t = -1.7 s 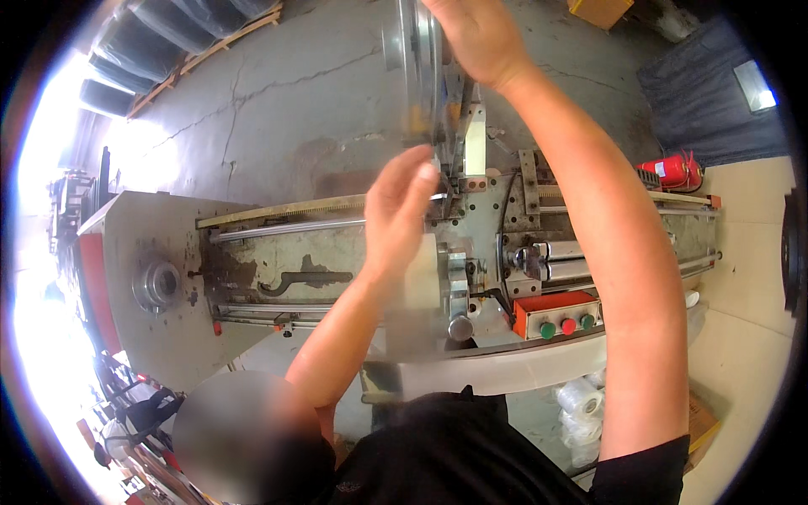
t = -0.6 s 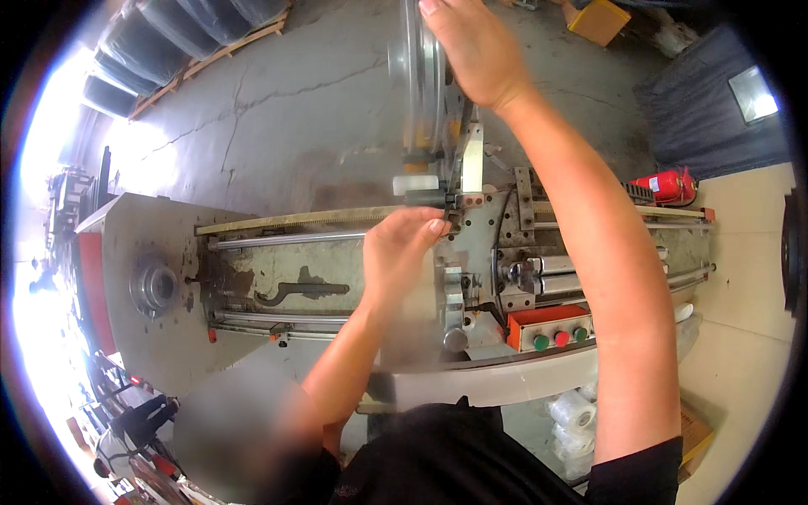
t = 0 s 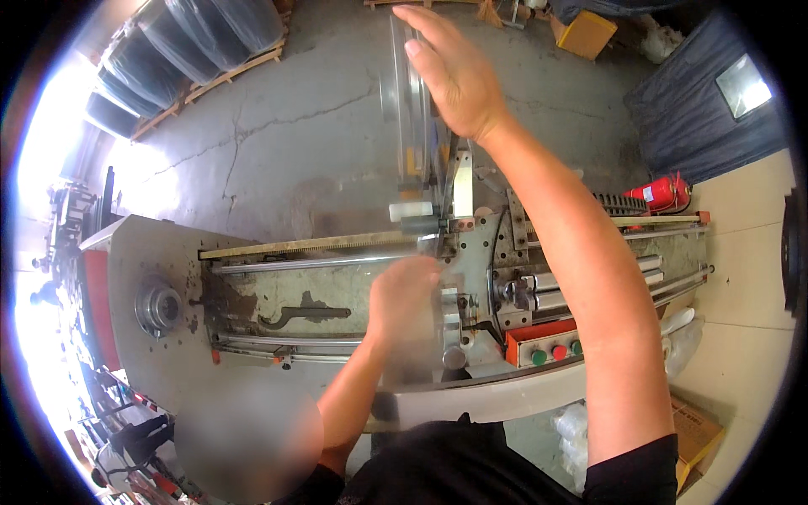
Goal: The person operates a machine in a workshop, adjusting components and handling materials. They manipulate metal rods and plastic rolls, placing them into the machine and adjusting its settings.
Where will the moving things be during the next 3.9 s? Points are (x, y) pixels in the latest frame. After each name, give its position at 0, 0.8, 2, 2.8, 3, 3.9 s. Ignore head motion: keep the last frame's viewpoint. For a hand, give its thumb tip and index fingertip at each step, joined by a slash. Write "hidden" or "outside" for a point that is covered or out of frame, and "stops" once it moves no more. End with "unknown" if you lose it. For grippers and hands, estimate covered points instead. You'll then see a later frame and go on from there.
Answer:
perforated metal disc: (400, 101) (400, 101) (403, 100) (401, 103) (401, 103) (306, 357)
left hand: (429, 277)/(430, 265) (426, 298)/(425, 277) (388, 96)/(385, 86) (381, 90)/(383, 91) (385, 86)/(384, 93) (298, 355)/(297, 341)

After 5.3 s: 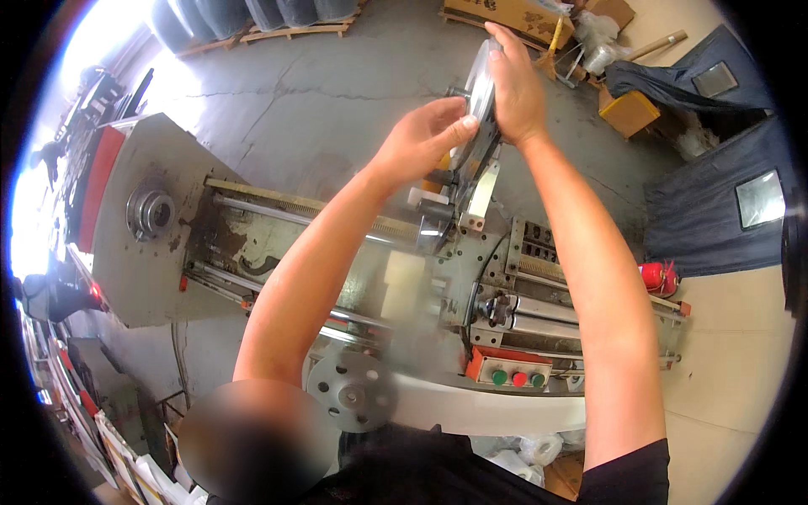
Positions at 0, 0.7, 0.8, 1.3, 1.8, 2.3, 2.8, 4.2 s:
thin white tape roll: (478, 96) (479, 97) (480, 97) (471, 100) (408, 101) (347, 249) (503, 384) (560, 482)
left hand: (472, 124)/(460, 108) (473, 128)/(462, 108) (475, 128)/(464, 110) (460, 121)/(463, 113) (402, 113)/(413, 107) (372, 349)/(360, 259) outside/(541, 458) outside/(571, 493)
right hand: (496, 54)/(490, 27) (496, 56)/(490, 27) (499, 57)/(492, 28) (499, 56)/(492, 27) (496, 58)/(489, 29) (537, 145)/(533, 98) (463, 469)/(509, 426) outside

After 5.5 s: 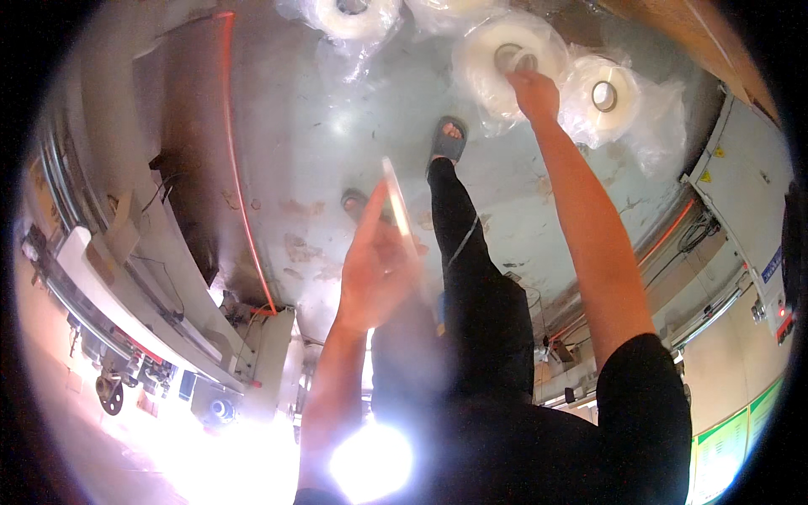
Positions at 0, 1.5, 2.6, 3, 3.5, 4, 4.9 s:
thin white tape roll: (399, 212) (437, 315) (370, 294) (92, 321) hidden hidden outside
thin white tape roll: (511, 61) (474, 173) (512, 60) stops
left hand: (418, 262)/(379, 187) (447, 321)/(428, 202) (349, 360)/(309, 232) (50, 371)/(48, 294) unknown
right hand: (507, 73)/(518, 73) (502, 108)/(478, 125) (484, 71)/(489, 72) (448, 371)/(424, 353) (694, 291)/(685, 288) unknown

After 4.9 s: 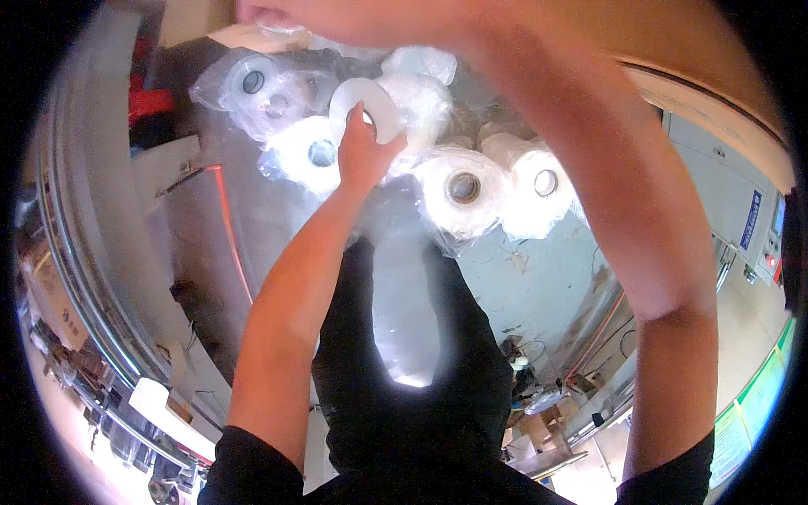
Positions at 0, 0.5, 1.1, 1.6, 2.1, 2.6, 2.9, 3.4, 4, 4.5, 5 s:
thin white tape roll: (463, 188) (463, 188) (463, 188) (463, 188) (463, 188) (463, 188) (463, 188) (463, 188) (457, 184) (462, 246) (387, 372)
clear plastic bag: (458, 225) (458, 225) (458, 225) (458, 225) (458, 225) (462, 220) (467, 223) (472, 223) (473, 224) (477, 214) (450, 227)
left hand: (404, 137)/(358, 107) (392, 140)/(352, 113) (389, 147)/(356, 114) (406, 145)/(394, 112) (400, 144)/(391, 119) (439, 227)/(443, 220) (452, 207)/(452, 202) (440, 219)/(448, 200) (449, 209)/(462, 187) (457, 282)/(459, 235) (369, 424)/(359, 378)
right hand: outside/(295, 4) outside (400, 146)/(402, 140) (419, 230)/(413, 219) (448, 209)/(453, 200) (474, 197)/(477, 193) (478, 188)/(477, 188) (476, 190)/(476, 189) (478, 189)/(477, 187) (477, 197)/(478, 193) (470, 214)/(464, 204)

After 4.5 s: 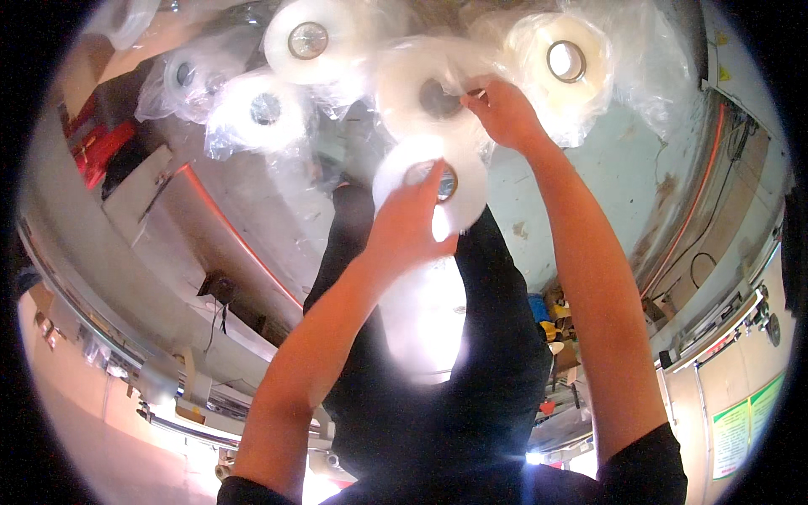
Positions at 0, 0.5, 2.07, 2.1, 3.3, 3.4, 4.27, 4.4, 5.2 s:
thin white tape roll: (431, 184) (319, 390) outside outside outside outside outside (296, 504) (281, 500)
clear plastic bag: (471, 124) (446, 146) (438, 110) stops
left hand: (449, 232)/(439, 162) (315, 441)/(313, 381) outside outside/(363, 503) outside outside outside outside/(296, 493) (280, 495)/(275, 487)
right hand: (466, 98)/(470, 91) (472, 123)/(461, 110) outside outside outside outside (308, 503)/(298, 497) (305, 494)/(294, 489) (294, 486)/(278, 484)

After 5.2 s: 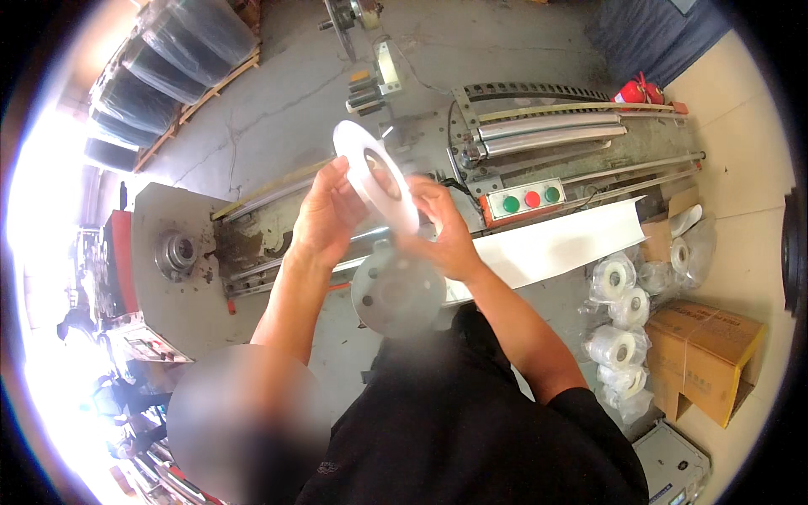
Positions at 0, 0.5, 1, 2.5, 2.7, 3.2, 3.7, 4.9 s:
perforated metal disc: (398, 292) (398, 292) (398, 292) (398, 292) (398, 292) (398, 292) (401, 295) (323, 35)
thin white tape roll: (376, 177) (322, 121) (258, 121) (335, 22) (342, 20) (335, 25) (337, 25) (328, 15)
left hand: (337, 158)/(369, 159) (301, 106)/(319, 111) (218, 119)/(246, 114) (356, 57)/(348, 34) (354, 56)/(348, 33) (351, 167)/(340, 148) (412, 312)/(404, 288) (309, 26)/(324, 38)
right hand: (396, 240)/(409, 192) (490, 245)/(481, 253) (591, 311)/(591, 319) (320, 2)/outside (338, 2)/outside outside (316, 0)/outside outside

